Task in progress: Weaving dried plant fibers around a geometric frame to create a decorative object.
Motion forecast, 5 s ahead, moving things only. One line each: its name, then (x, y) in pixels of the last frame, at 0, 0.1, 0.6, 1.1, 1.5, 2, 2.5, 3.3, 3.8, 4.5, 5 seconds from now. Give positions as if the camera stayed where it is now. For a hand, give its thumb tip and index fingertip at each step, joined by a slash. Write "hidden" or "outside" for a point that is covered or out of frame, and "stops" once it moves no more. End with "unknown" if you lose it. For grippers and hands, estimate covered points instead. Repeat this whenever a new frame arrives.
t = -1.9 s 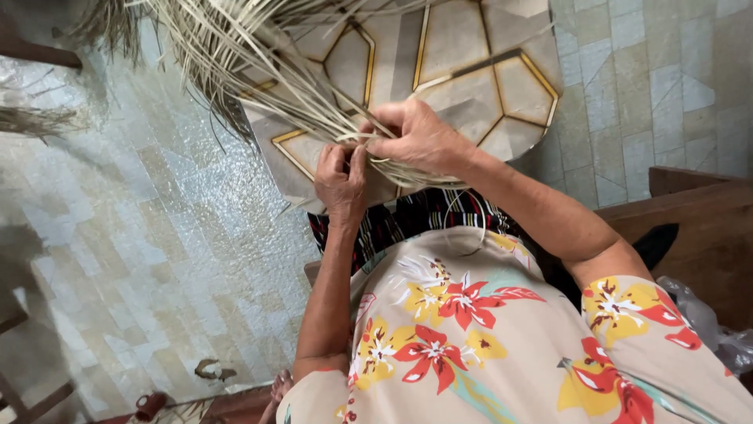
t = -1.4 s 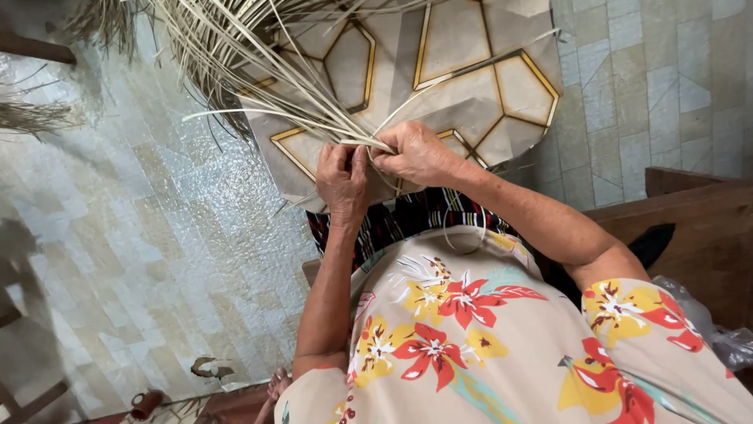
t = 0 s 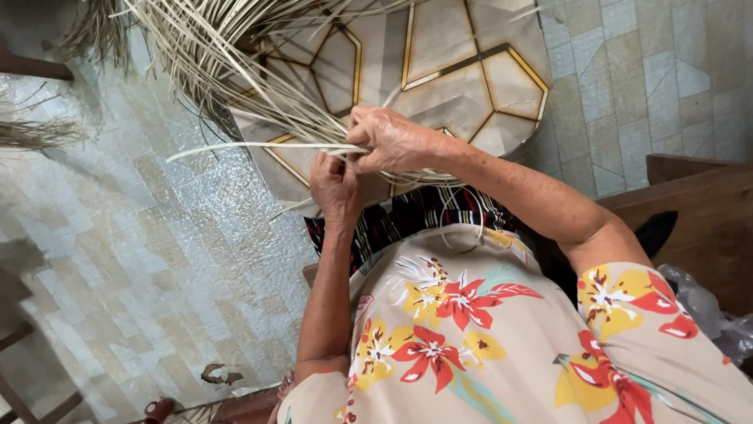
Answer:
partly woven bunch of dried fibers: (341, 141) (339, 141) (354, 138) (343, 136) (348, 142) (357, 155) (359, 157) (354, 161) (364, 163) (345, 155) (348, 163)
single long dried fiber strand: hidden hidden hidden hidden hidden hidden hidden hidden hidden (320, 43) (308, 21)
left hand: (352, 154)/(346, 168) (354, 152)/(347, 163) (362, 148)/(355, 157) (362, 152)/(355, 159) (355, 149)/(356, 153) (356, 153)/(355, 157) (352, 153)/(353, 152) (344, 178)/(341, 170) (357, 151)/(347, 165) (338, 160)/(341, 170) (334, 168)/(332, 171)
right hand: (355, 169)/(352, 160) (352, 165)/(347, 154) (368, 150)/(388, 152) (355, 155)/(359, 158) (370, 142)/(368, 142) (424, 125)/(437, 94) (377, 177)/(370, 166) (371, 171)/(368, 172) (456, 153)/(466, 153) (340, 5)/(347, 17) (326, 15)/(342, 25)

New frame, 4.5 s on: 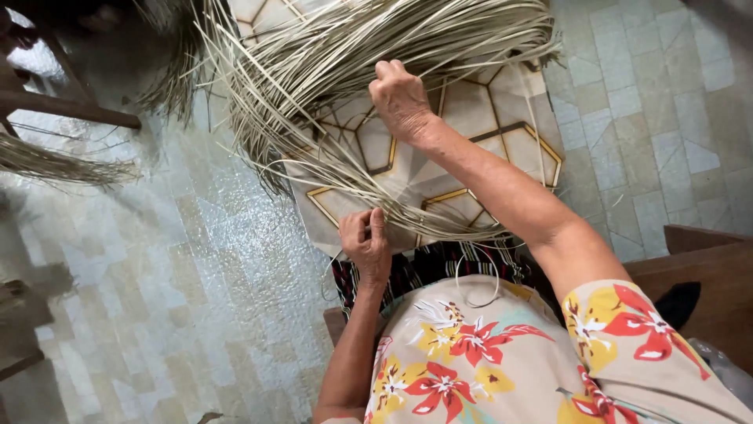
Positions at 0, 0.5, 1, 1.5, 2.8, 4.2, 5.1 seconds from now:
partly woven bunch of dried fibers: (384, 207) (388, 214) (366, 197) (366, 197) (363, 215) (394, 223) (373, 216)
single long dried fiber strand: (367, 115) (365, 102) (331, 247) (380, 225) (458, 231) hidden hidden
left hand: (378, 211)/(379, 220) (376, 217)/(373, 220) (358, 233)/(382, 216) (374, 178)/(387, 179) (452, 231)/(448, 215) (382, 224)/(381, 222) (376, 225)/(379, 224)
right hand: (387, 88)/(392, 97) (379, 98)/(391, 105) (344, 240)/(343, 237) (384, 236)/(388, 234) (467, 236)/(463, 236) (413, 234)/(404, 231) (381, 230)/(382, 228)

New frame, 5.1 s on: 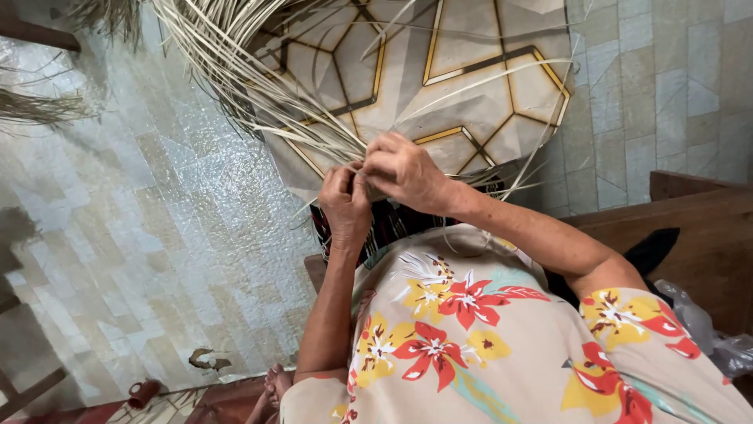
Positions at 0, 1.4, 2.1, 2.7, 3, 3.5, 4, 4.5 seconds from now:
partly woven bunch of dried fibers: (355, 158) (359, 152) (358, 149) (361, 160) (374, 152) (373, 153) (364, 142) (377, 153)
left hand: (359, 168)/(363, 167) (364, 164)/(364, 164) (367, 161)/(370, 163) (371, 157)/(366, 162) stops
right hand: (364, 174)/(366, 172) (373, 161)/(363, 167) (367, 156)/(362, 147) (373, 182)/(379, 174) (385, 165)/(398, 164) (388, 173)/(387, 171) (377, 152)/(379, 147) (401, 157)/(403, 154)

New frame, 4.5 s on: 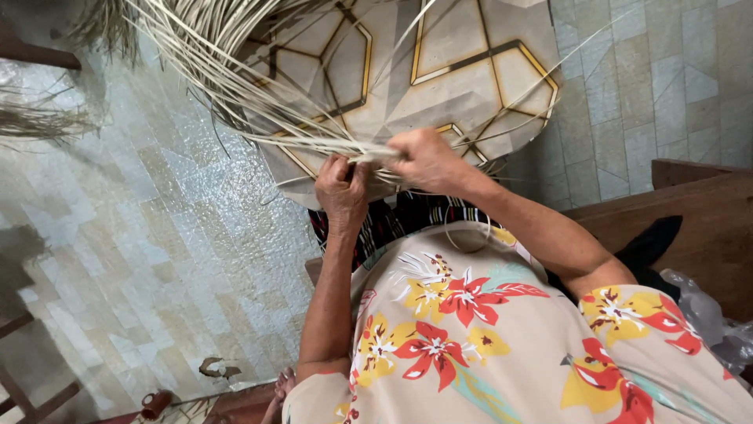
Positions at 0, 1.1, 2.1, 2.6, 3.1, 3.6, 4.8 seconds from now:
partly woven bunch of dried fibers: (365, 155) (362, 161) (370, 167) (352, 169) (329, 173) (329, 173) (409, 171)
single long dried fiber strand: hidden hidden outside (364, 16) (319, 128) (308, 182) (418, 105)
left hand: (361, 157)/(356, 167) (265, 146)/(234, 152) (359, 151)/(344, 162) (340, 174)/(340, 179) (288, 173)/(312, 159) (209, 118)/(210, 123) (391, 163)/(397, 146)
right hand: (391, 158)/(393, 156) (375, 170)/(373, 170) (475, 56)/(474, 60) (386, 21)/(389, 30) (327, 209)/(346, 209) (420, 221)/(418, 225) (435, 168)/(428, 172)

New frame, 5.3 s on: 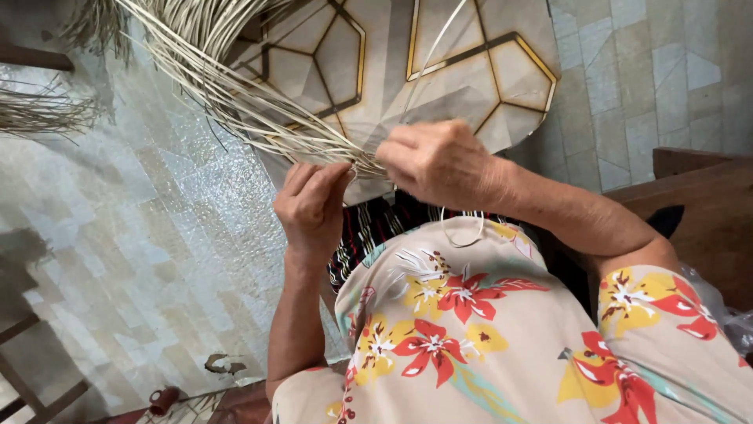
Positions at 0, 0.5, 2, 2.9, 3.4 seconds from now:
partly woven bunch of dried fibers: (365, 165) (361, 166) (332, 157) (357, 162) (354, 159)
single long dried fiber strand: (408, 106) (378, 114) hidden hidden hidden
right hand: (393, 151)/(394, 155) (380, 167)/(382, 172) (346, 173)/(347, 169) (378, 172)/(382, 173) (371, 166)/(375, 166)

